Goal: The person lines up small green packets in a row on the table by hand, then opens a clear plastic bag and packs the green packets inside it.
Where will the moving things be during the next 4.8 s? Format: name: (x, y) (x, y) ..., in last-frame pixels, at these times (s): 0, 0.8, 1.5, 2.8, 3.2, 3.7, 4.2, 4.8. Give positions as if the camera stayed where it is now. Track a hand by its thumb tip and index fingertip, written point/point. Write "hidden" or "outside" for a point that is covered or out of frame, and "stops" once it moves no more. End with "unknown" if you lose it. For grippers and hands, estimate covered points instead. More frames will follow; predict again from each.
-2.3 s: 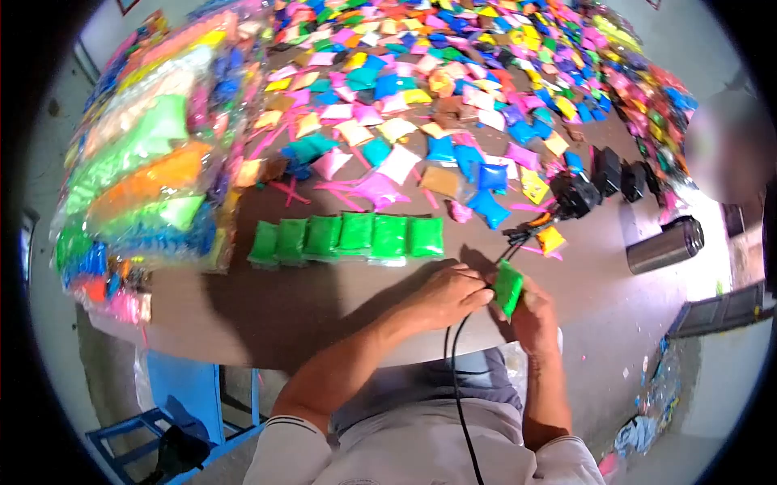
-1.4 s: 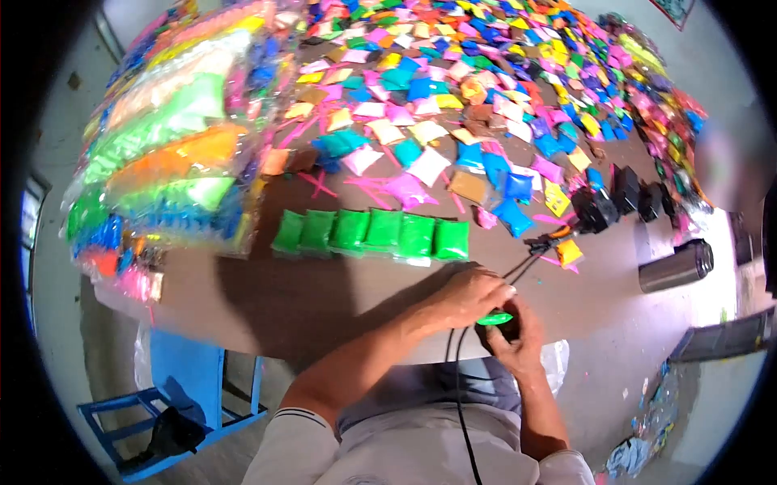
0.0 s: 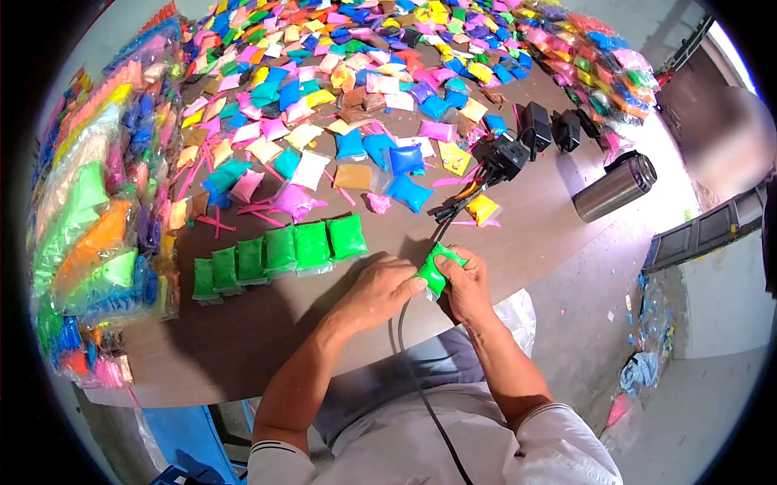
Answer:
small green packet: (439, 268) (438, 269) (444, 272) (422, 231) (377, 232) hidden hidden (376, 232)
small green packet: (347, 238) (347, 238) (347, 238) (347, 238) (347, 238) (343, 237) (343, 239) (415, 236)
right hand: (439, 260)/(432, 258) (434, 270)/(431, 267) (437, 279)/(432, 245) (431, 225)/(433, 213) (380, 236)/(385, 217) (345, 245)/(343, 209) (357, 241)/(347, 217) (428, 246)/(414, 220)

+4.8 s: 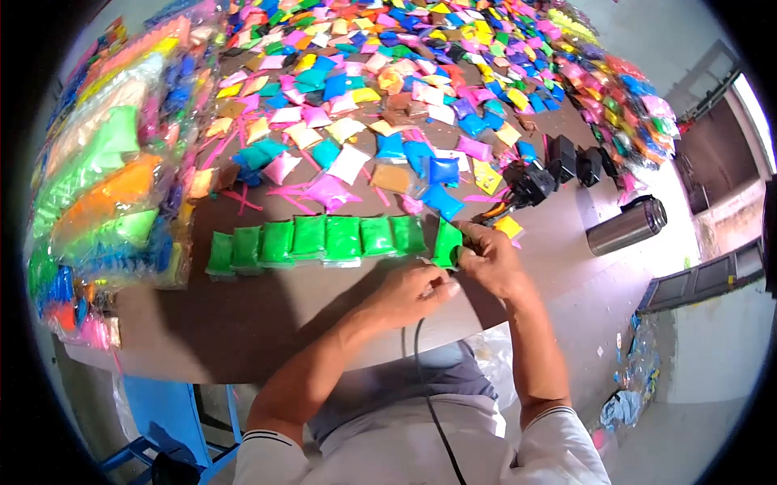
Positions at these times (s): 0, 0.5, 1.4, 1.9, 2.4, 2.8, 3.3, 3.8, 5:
small green packet: (447, 244) (449, 256) (464, 253) (383, 233) (378, 234) stops
left hand: (453, 289)/(443, 288) (441, 268)/(436, 280) (452, 290)/(443, 286) (449, 302)/(436, 298) (446, 305)/(437, 298) (444, 303)/(438, 291) (442, 304)/(443, 285) (449, 307)/(434, 298) (446, 308)/(429, 302)
right hand: (460, 255)/(448, 228) (480, 257)/(469, 240) (468, 245)/(465, 240) (382, 229)/(386, 215) (385, 235)/(390, 207) (378, 233)/(383, 207) (380, 236)/(382, 213) (288, 316)/(254, 279) (290, 287)/(294, 243)

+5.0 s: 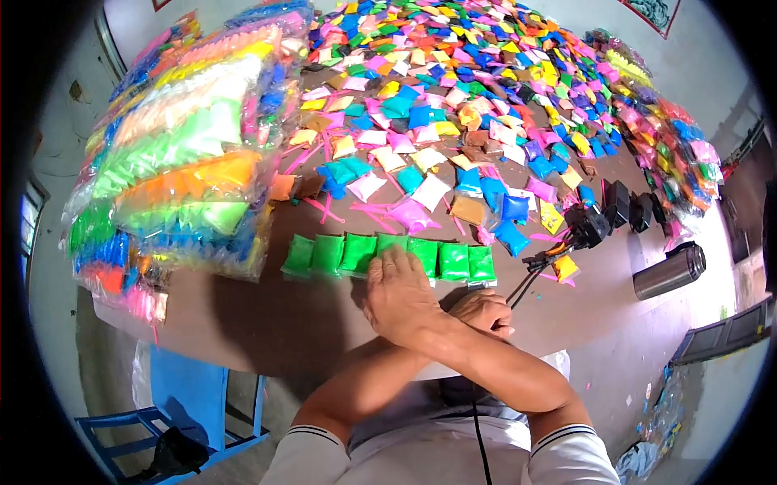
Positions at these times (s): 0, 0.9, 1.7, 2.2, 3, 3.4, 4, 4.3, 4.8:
small green packet: (481, 263) hidden (552, 245) (586, 139) hidden hidden hidden hidden hidden
left hand: (506, 332)/(491, 326) (513, 321)/(511, 312) (508, 331)/(495, 325) (508, 335)/(499, 330) (519, 333)/(502, 330) (518, 322)/(504, 323) (521, 319)/(508, 324) (509, 306)/(499, 314) (511, 329)/(497, 339)
right hand: (368, 296)/(379, 257) (473, 274)/(477, 257) (543, 255)/(556, 247) (589, 180)/(604, 167) (587, 301)/(579, 317) (591, 306)/(582, 318) (594, 307)/(584, 319) (595, 307)/(585, 318) (619, 378)/(607, 386)

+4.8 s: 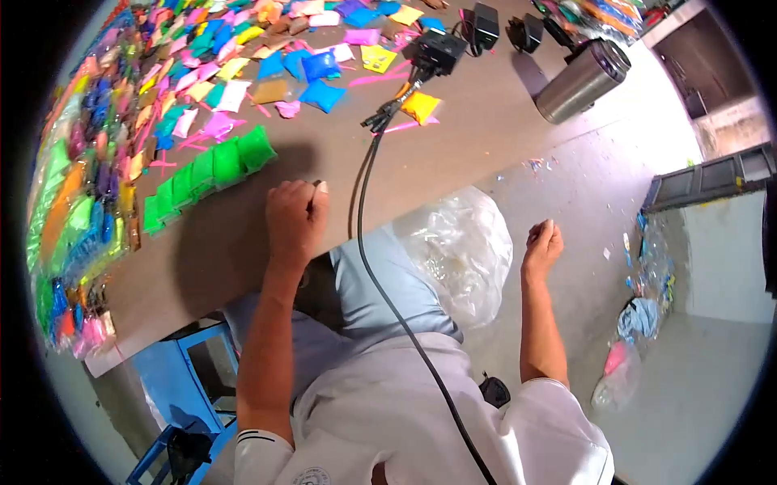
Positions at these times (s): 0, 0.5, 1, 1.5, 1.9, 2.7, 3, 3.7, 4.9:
clear plastic bag: hidden hidden (462, 242) (461, 260) (537, 233) (414, 285) (381, 305) (301, 329) (278, 327)
left hand: (322, 188)/(311, 204) (321, 187)/(309, 205) (323, 186)/(311, 205) (319, 191)/(308, 207) (317, 264)/(312, 275) (322, 319)/(342, 318) (312, 323)/(336, 323) (227, 343)/(248, 347) (227, 346)/(236, 342)
right hand: (552, 222)/(538, 234) (435, 272)/(449, 245) (454, 262)/(458, 253) (468, 287)/(475, 285) (579, 241)/(572, 246) (516, 257)/(509, 243) (471, 277)/(464, 271) (385, 290)/(385, 296) (331, 340)/(313, 307)

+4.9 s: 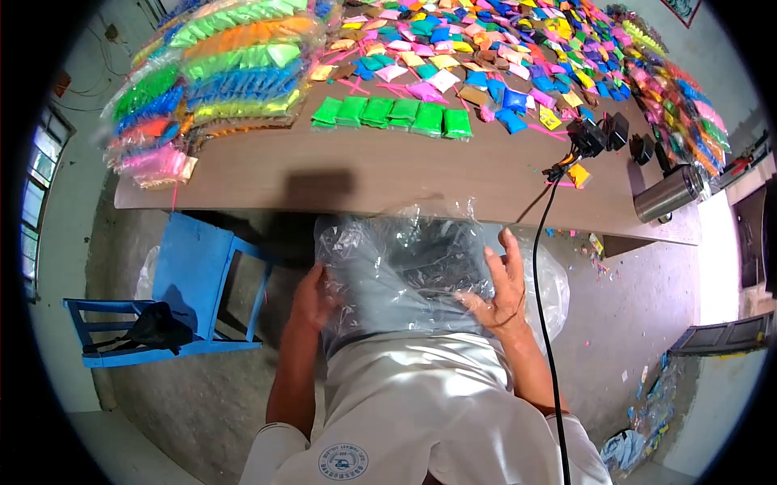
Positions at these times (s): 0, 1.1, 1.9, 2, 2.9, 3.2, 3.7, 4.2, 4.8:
clear plastic bag: (407, 264) (405, 250) (386, 239) (384, 249) (382, 249) (395, 253) (409, 252) (417, 258) (418, 258)
left hand: (319, 261)/(330, 264) (308, 240)/(324, 250) (330, 252)/(343, 260) (331, 254)/(344, 261) (339, 262)/(348, 270) (357, 265)/(364, 269) (365, 272)/(369, 268) (370, 277)/(373, 267) (388, 294)/(383, 273)
right hand: (460, 292)/(483, 250) (487, 257)/(478, 263) (424, 282)/(436, 245) (418, 278)/(430, 239) (390, 287)/(395, 278) (384, 307)/(399, 301) (365, 335)/(363, 295) (370, 296)/(359, 290) (377, 308)/(367, 301)

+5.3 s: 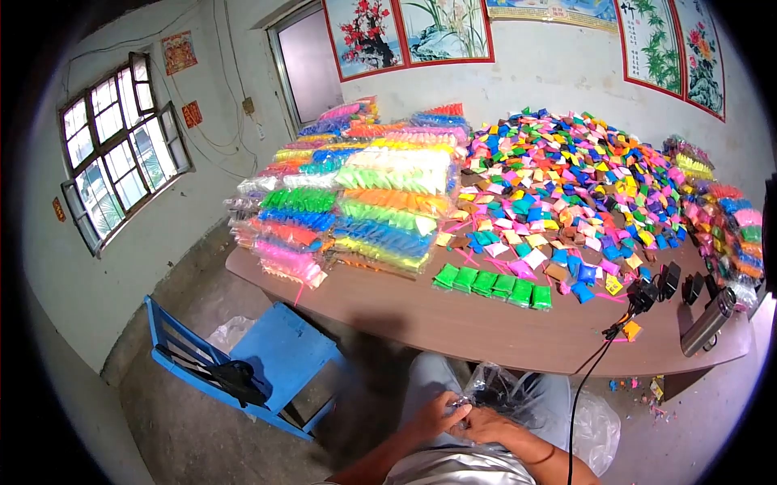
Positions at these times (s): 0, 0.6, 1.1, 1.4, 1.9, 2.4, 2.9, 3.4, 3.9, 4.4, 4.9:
clear plastic bag: (498, 392) (498, 392) (501, 395) (496, 393) (515, 409) (527, 401) (515, 413) (526, 406) (524, 404) (532, 414) (535, 405)
left hand: (465, 409)/(458, 401) (467, 403)/(459, 395) (478, 402)/(470, 397) (446, 404)/(444, 403) (466, 403)/(472, 399) (479, 396)/(477, 400) (469, 398)/(476, 401) (486, 397)/(489, 399) (479, 396)/(487, 402) (491, 400)/(495, 403) (496, 400)/(499, 405)
right hand: (449, 426)/(456, 418) (452, 426)/(453, 417) (451, 427)/(446, 416) (482, 428)/(486, 423) (529, 421)/(543, 420) (463, 421)/(458, 415) (507, 417)/(502, 407) (509, 424)/(509, 407) (486, 427)/(488, 412) (530, 435)/(549, 408) (486, 424)/(488, 417)

